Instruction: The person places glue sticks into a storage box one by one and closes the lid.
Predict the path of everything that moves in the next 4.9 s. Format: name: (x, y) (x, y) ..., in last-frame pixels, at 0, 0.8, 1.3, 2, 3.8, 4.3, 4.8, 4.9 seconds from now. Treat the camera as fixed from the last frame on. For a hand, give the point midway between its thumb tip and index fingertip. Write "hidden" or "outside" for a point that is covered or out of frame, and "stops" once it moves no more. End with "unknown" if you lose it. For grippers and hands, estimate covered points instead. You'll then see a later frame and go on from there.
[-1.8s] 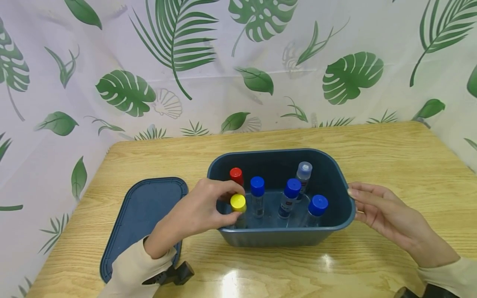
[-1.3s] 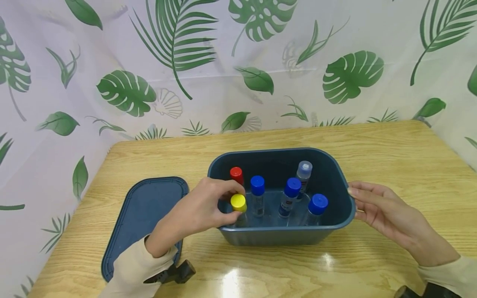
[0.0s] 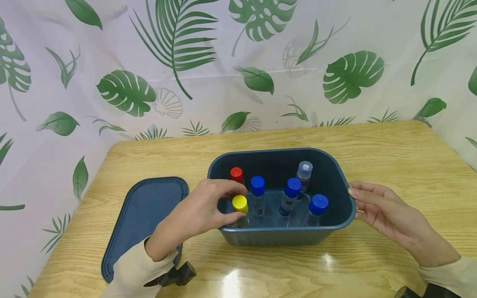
dark blue plastic box lid: (144, 226) (144, 226) (144, 226) (144, 226) hidden hidden (151, 224) (151, 220)
left hand: (253, 201) (211, 189) (183, 210) (151, 230) unknown

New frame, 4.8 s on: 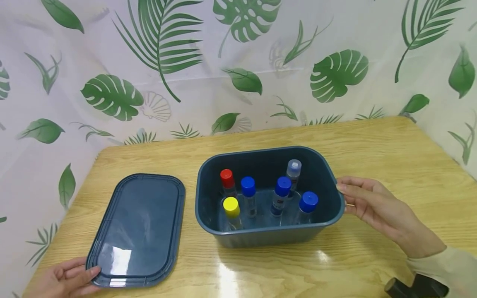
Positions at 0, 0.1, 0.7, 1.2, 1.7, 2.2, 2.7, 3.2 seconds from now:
dark blue plastic box lid: (139, 229) (139, 225) (138, 204) (145, 181) (153, 173) (162, 164) (177, 150) (186, 146)
left hand: (117, 256) (116, 254) (111, 232) (118, 215) (126, 206) (134, 198) (144, 188) (152, 182)
right hand: (337, 185) (338, 185) (338, 185) (338, 186) (338, 185) (337, 185) (338, 185) (341, 176)

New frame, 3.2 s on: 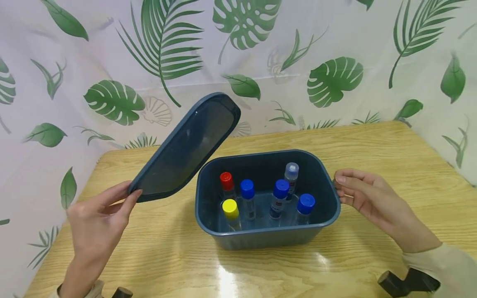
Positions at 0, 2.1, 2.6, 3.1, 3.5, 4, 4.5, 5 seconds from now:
dark blue plastic box lid: (187, 148) (253, 173) (259, 168) (265, 179) (266, 183) (268, 187) (267, 189) hidden
left hand: (153, 184) (198, 190) (193, 176) (201, 191) (205, 197) (206, 199) (210, 183) unknown
right hand: (338, 178) (325, 167) (332, 162) (330, 165) (325, 167) (325, 168) (323, 164) unknown

